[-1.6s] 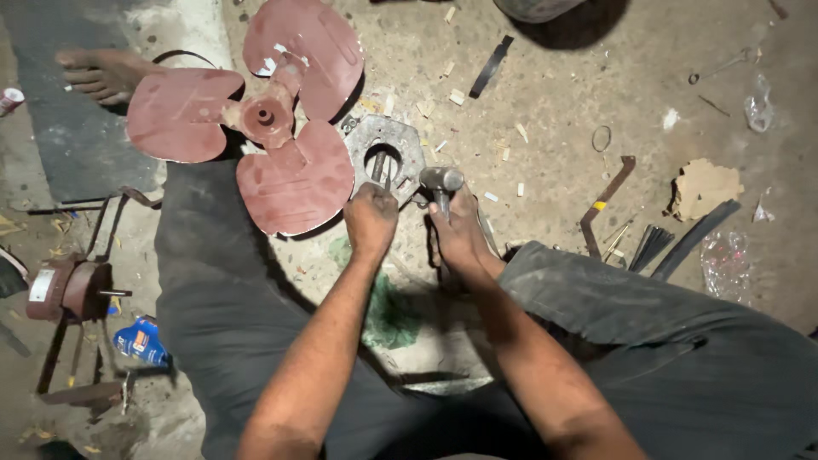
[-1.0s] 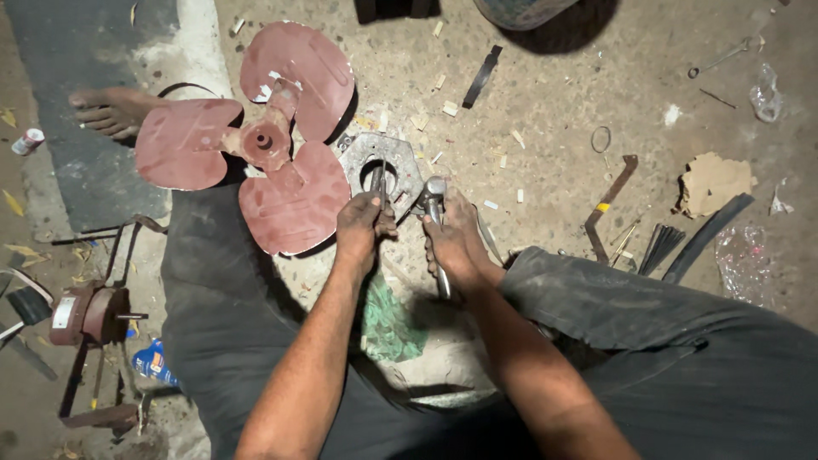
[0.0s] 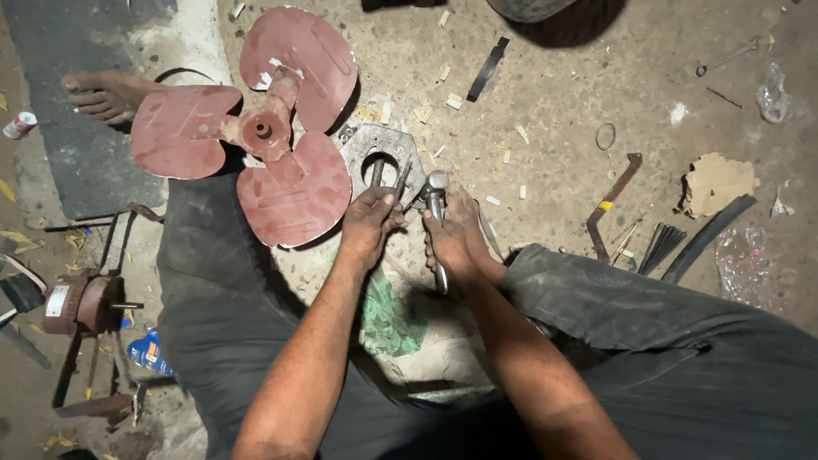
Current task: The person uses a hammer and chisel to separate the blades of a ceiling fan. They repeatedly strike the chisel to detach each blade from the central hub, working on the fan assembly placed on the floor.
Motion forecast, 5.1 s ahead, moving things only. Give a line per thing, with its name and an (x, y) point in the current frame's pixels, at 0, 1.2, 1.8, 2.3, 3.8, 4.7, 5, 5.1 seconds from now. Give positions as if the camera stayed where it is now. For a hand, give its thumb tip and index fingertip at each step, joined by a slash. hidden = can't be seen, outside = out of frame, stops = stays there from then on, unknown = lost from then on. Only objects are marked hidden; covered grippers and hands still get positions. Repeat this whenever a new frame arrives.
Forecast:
reddish three-blade fan: (263, 129) (263, 129) (263, 129) (263, 129) (263, 129) (261, 89) (281, 83) (270, 58)
steel hammer: (438, 213) (433, 212) (427, 200) (433, 199) (445, 187) stops
left hand: (391, 198)/(393, 194) (395, 205)/(386, 205) (391, 204)/(392, 202) (391, 206)/(392, 206) (398, 193)/(396, 191) (322, 140)/(322, 133) (293, 141)/(305, 133) (292, 183)/(294, 153)
right hand: (424, 214)/(426, 241) (435, 202)/(423, 229) (438, 203)/(437, 220) (437, 194)/(437, 204) (423, 189)/(424, 181) (447, 157)/(445, 150) (466, 147)/(455, 139) (463, 136)/(453, 130)

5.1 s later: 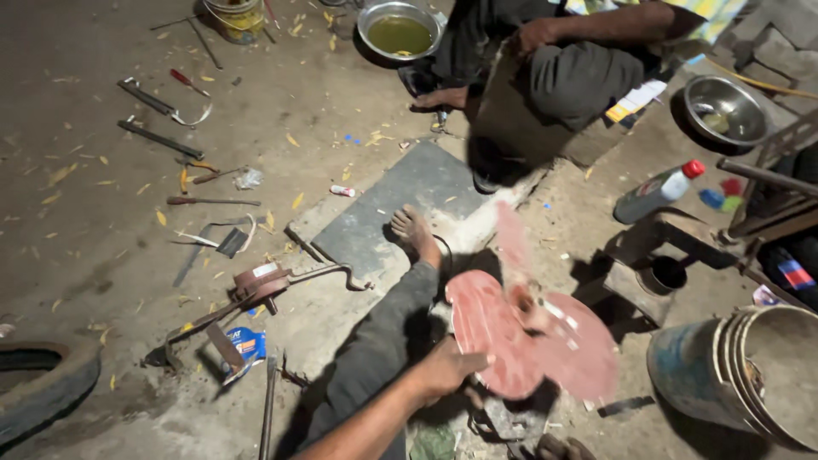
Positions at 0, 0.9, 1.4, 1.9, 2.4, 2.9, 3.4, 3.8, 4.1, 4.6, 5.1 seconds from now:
reddish three-blade fan: (521, 304) (555, 394) (488, 342) (485, 360) (487, 357) (487, 361) (464, 366) (475, 376) (498, 385) (501, 381) (495, 375)
left hand: (485, 359)/(490, 347) (483, 384)/(481, 380) (410, 326)/(412, 315) (415, 324)/(413, 305) (415, 322)/(418, 305) (407, 327)/(413, 310) (380, 312)/(388, 304) (418, 314)/(409, 300) (445, 328)/(438, 307) (446, 323)/(446, 299) (437, 315)/(440, 299)
right hand: (562, 441)/(554, 430) (539, 368)/(534, 364) (556, 444)/(552, 448) (526, 454)/outside outside outside outside outside outside outside outside

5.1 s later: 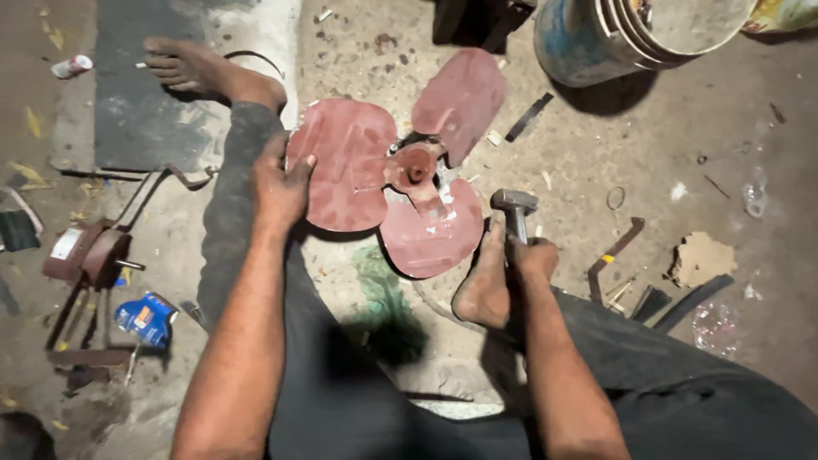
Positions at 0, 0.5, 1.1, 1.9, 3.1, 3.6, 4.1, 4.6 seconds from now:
reddish three-blade fan: (415, 170) (419, 174) (425, 177) (419, 186) (430, 183) stops
steel hammer: (516, 226) (524, 208) (491, 246) (586, 235) (465, 247) (565, 257) (629, 226) (518, 234)
left hand: (308, 158)/(299, 135) (327, 168)/(307, 145) (333, 165)/(314, 153) (329, 173)/(315, 166) (335, 175)/(324, 168) (334, 176)/(317, 172) (333, 174)/(323, 167) (337, 179)/(326, 174)
right hand: (500, 230)/(512, 239) (510, 223)/(518, 234) (497, 230)/(500, 237) (573, 231)/(558, 247) (464, 259)/(472, 269) (536, 240)/(527, 244) (561, 243)/(544, 256) (507, 244)/(511, 245)

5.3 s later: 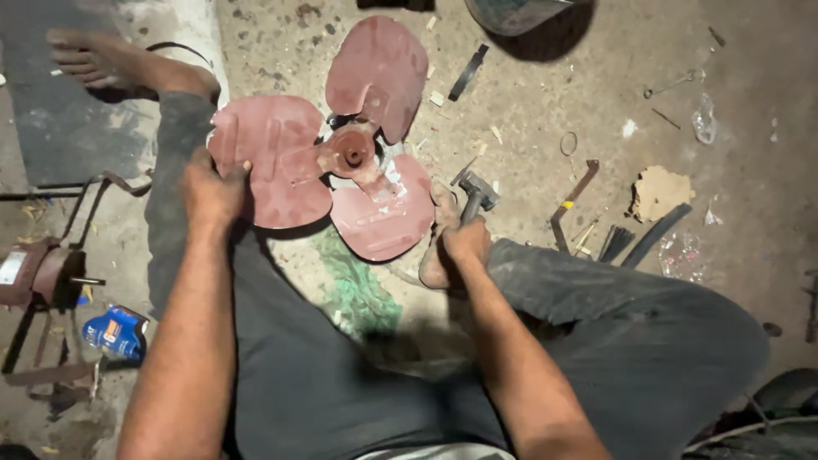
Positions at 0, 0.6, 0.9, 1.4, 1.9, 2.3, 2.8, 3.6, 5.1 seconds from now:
reddish three-blade fan: (353, 155) (349, 133) (349, 126) (363, 141) stops
steel hammer: (470, 211) (454, 203) (479, 199) (479, 199) (479, 199) (479, 199) (506, 195) (540, 192) (446, 282)
thin metal chisel: (463, 171) (463, 171) (462, 152) (461, 119) (368, 179) (345, 179) (303, 160) (322, 161) (389, 150)
left hand: (249, 164)/(219, 161) (247, 137)/(213, 108) (252, 129)/(194, 88) (373, 154)/(368, 138) (387, 154)/(396, 157) (394, 139)/(398, 140) (362, 150)/(361, 131) (346, 148)/(348, 142) (382, 173)/(381, 168)
right hand: (449, 227)/(468, 224) (464, 172)/(469, 162) (462, 178)/(462, 172) (456, 128)/(461, 116) (407, 171)/(405, 157) (442, 169)/(439, 171) (483, 203)/(488, 193) (513, 202)/(508, 214) (425, 269)/(426, 281)

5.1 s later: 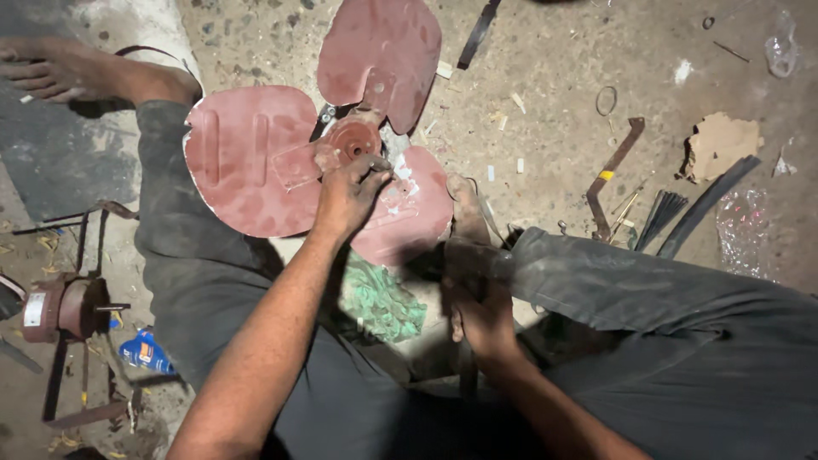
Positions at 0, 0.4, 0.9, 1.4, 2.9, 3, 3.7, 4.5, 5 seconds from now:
steel hammer: (473, 296) (472, 299) (468, 296) (434, 246) (454, 216) (459, 215) (459, 216) (490, 228) (489, 214)
thin metal chisel: (378, 171) (382, 173) (392, 182) (399, 186) hidden hidden hidden hidden (385, 179)
left hand: (387, 177)/(386, 169) (389, 178)/(386, 171) (396, 189)/(394, 180) (396, 191)/(395, 181) (241, 148)/(247, 141) (64, 191)/(72, 182) (134, 124)/(133, 130) (211, 263)/(208, 255) (386, 181)/(384, 173)
right hand: (448, 282)/(450, 295) (452, 283)/(452, 299) (452, 280)/(451, 282) (432, 232)/(430, 223) (459, 205)/(458, 216) (463, 201)/(464, 211) (469, 203)/(471, 214) (463, 201)/(462, 212) (470, 199)/(467, 212)

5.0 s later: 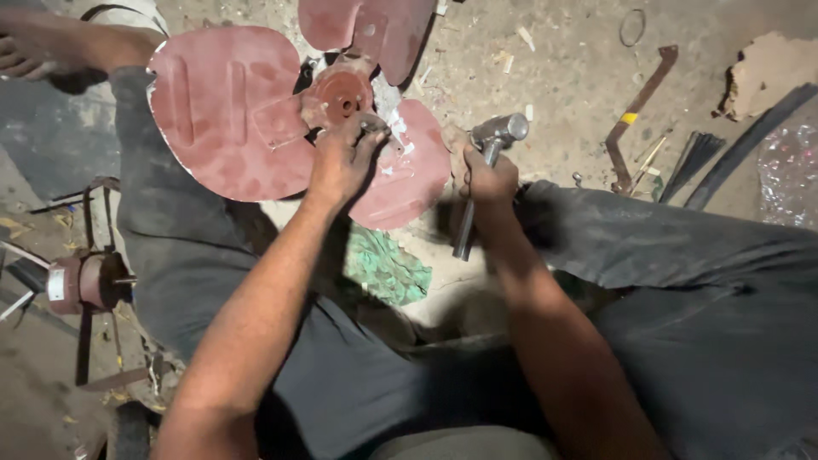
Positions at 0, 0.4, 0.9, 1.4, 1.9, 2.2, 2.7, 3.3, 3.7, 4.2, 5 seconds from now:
steel hammer: (486, 162) (490, 159) (473, 166) (434, 173) (450, 178) (482, 172) (482, 172) (425, 166) (463, 181) (459, 172) (462, 153)
thin metal chisel: (378, 133) (375, 126) (399, 150) (402, 147) (389, 137) (369, 124) (376, 131) (391, 144) (398, 138) (365, 123) (377, 132)
left hand: (379, 135)/(378, 127) (380, 129)/(380, 123) (400, 154)/(395, 144) (396, 151)/(394, 141) (393, 147)/(389, 139) (375, 130)/(375, 127) (386, 139)/(381, 134) (393, 148)/(391, 135) (396, 147)/(393, 137) (370, 125)/(372, 123) (384, 137)/(381, 132)
right hand: (477, 149)/(475, 164) (470, 146)/(468, 160) (459, 146)/(455, 151) (417, 180)/(425, 147) (428, 165)/(428, 189) (474, 154)/(469, 174) (475, 150)/(467, 170) (410, 163)/(423, 140) (425, 173)/(425, 139) (445, 156)/(443, 174) (447, 146)/(438, 157)

